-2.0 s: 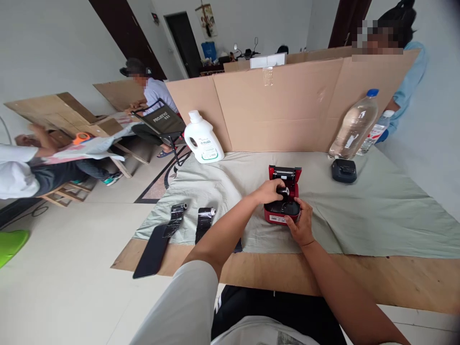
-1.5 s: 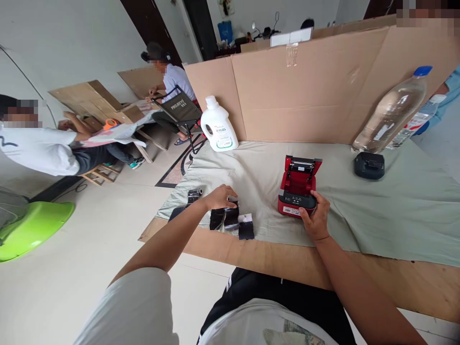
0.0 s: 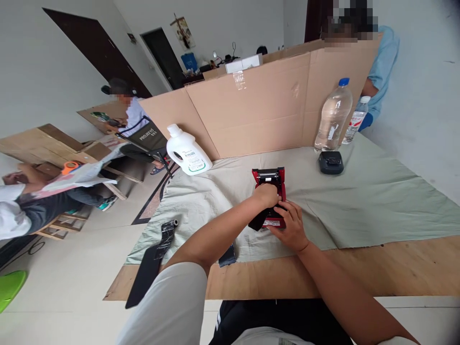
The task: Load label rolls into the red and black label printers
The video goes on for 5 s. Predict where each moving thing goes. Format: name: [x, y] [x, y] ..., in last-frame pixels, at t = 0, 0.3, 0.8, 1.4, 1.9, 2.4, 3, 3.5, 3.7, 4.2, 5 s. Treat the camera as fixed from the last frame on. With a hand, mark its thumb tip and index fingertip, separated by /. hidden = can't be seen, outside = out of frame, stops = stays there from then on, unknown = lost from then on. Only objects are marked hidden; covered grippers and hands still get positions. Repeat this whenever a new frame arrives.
red label printer: [270, 192] [270, 192] [270, 192] [270, 192] [270, 198] [269, 202] [273, 202] [272, 201] [273, 200] [273, 201] [214, 173]
black label roll: [264, 209] [266, 208] [270, 203] [272, 198] [270, 201] [270, 201] hidden hidden hidden hidden hidden
left hand: [280, 198]/[274, 198] [281, 200]/[274, 199] [267, 202]/[274, 203] [272, 202]/[272, 198] [261, 182]/[268, 180] [246, 186]/[254, 179] [259, 209]/[259, 197] [260, 213]/[262, 201] [261, 213]/[262, 202] [261, 208]/[259, 196] [202, 170]/[202, 167]
right hand: [268, 223]/[274, 208] [265, 229]/[265, 217] [266, 227]/[267, 214] [269, 224]/[276, 208] [275, 219]/[271, 213] [273, 218]/[277, 207] [273, 220]/[286, 196] [272, 220]/[281, 199] [271, 222]/[281, 200] [276, 218]/[287, 194] [269, 228]/[273, 203]

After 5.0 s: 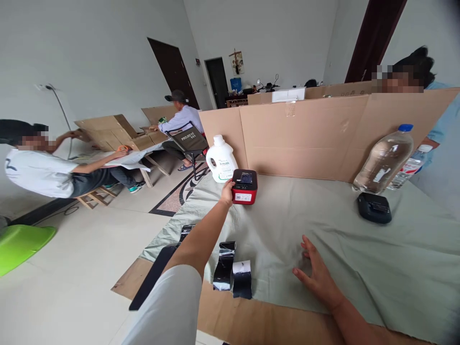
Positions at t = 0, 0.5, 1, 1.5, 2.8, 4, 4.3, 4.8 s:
red label printer: [244, 187] [233, 185] stops
black label printer: [374, 208] [374, 208] [374, 208] [372, 203] [302, 256] stops
right hand: [296, 267]/[305, 238] [290, 271]/[290, 246] [314, 243]/[312, 238] [359, 208]/[375, 201] [307, 256]/[311, 243] [312, 256]/[317, 242] stops

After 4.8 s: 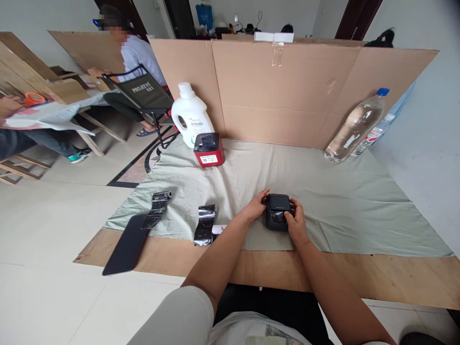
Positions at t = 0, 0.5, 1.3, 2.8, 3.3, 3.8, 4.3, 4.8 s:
black label roll: [205, 221] [205, 221] [205, 221] [205, 221] [205, 221] [205, 221] [207, 220] [283, 212]
black label roll with curled strip: hidden hidden [279, 201] [284, 197] [215, 244] [174, 241] stops
left hand: [266, 209]/[270, 190] [267, 208]/[271, 193] [270, 197]/[278, 194] [282, 205]/[285, 197] [220, 243]/[228, 230] [194, 214]/[196, 210] [206, 213]/[211, 206] [283, 212]/[286, 203]

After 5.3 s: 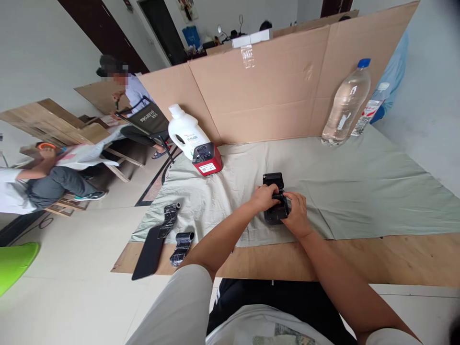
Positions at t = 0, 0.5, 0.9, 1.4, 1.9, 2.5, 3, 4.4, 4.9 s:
black label printer: [275, 200] [274, 199] [274, 199] [274, 200] [276, 205] [271, 204] [319, 155] [337, 155] [337, 155]
left hand: [279, 202]/[278, 195] [274, 195]/[277, 197] [276, 202]/[278, 195] [265, 185]/[269, 176] [273, 207]/[275, 197] [249, 202]/[256, 199] [274, 214]/[278, 208] [195, 158]/[198, 158] unknown
right hand: [279, 207]/[283, 194] [273, 212]/[276, 207] [276, 209]/[276, 211] [277, 209]/[276, 210] [276, 208]/[277, 198] [261, 215]/[270, 193] [312, 163]/[324, 148] [212, 168]/[218, 157] [248, 181]/[250, 167]

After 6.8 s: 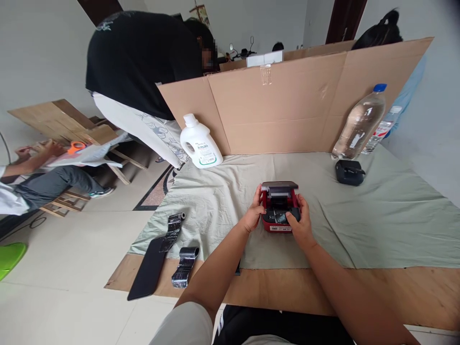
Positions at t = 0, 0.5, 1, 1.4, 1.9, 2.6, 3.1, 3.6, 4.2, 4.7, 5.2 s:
black label roll: [279, 203] [279, 203] [279, 201] [271, 197] [194, 221] stops
black label roll with scuffed strip: [175, 225] [175, 225] [175, 225] [175, 225] [177, 220] [182, 212] [279, 201] [278, 203] [277, 203] [277, 203] hidden
left hand: [265, 212]/[262, 183] [267, 200]/[272, 194] [281, 206]/[280, 202] [273, 201]/[274, 193] [198, 218]/[201, 207] [183, 219]/[189, 210] [278, 204]/[285, 195] [279, 205]/[284, 199] [281, 205]/[284, 199] [287, 191]/[289, 193] [273, 207]/[277, 196]
right hand: [288, 210]/[297, 195] [294, 213]/[291, 202] [294, 213]/[290, 202] [294, 214]/[290, 203] [296, 214]/[290, 203] [293, 213]/[290, 202] [286, 220]/[293, 202] [283, 224]/[279, 218] [283, 223]/[281, 217] [284, 223]/[282, 218] [281, 223]/[287, 217]

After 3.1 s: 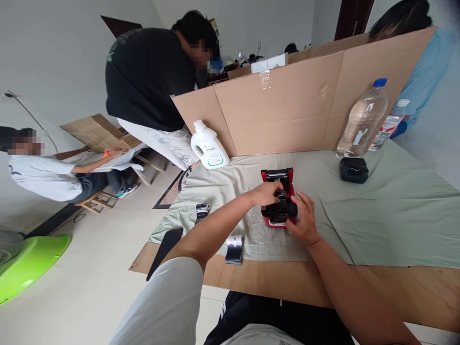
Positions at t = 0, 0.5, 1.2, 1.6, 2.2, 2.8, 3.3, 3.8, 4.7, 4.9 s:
red label printer: [278, 198] [278, 198] [278, 198] [278, 198] [280, 201] [278, 201] [280, 202] [263, 190] [221, 169] [221, 169]
left hand: [277, 200]/[284, 192] [279, 201]/[284, 197] [280, 202]/[284, 197] [285, 188]/[287, 190] [269, 202]/[275, 193] [268, 210]/[271, 201] [262, 198]/[271, 198] [249, 183]/[255, 186] [212, 168]/[211, 167] [251, 185]/[248, 178]
right hand: [284, 215]/[290, 198] [281, 219]/[277, 213] [281, 217]/[278, 212] [281, 218]/[280, 213] [279, 218]/[284, 212] [276, 219]/[284, 203] [293, 208]/[293, 192] [289, 217]/[289, 195] [274, 222]/[273, 209] [274, 217]/[274, 208]

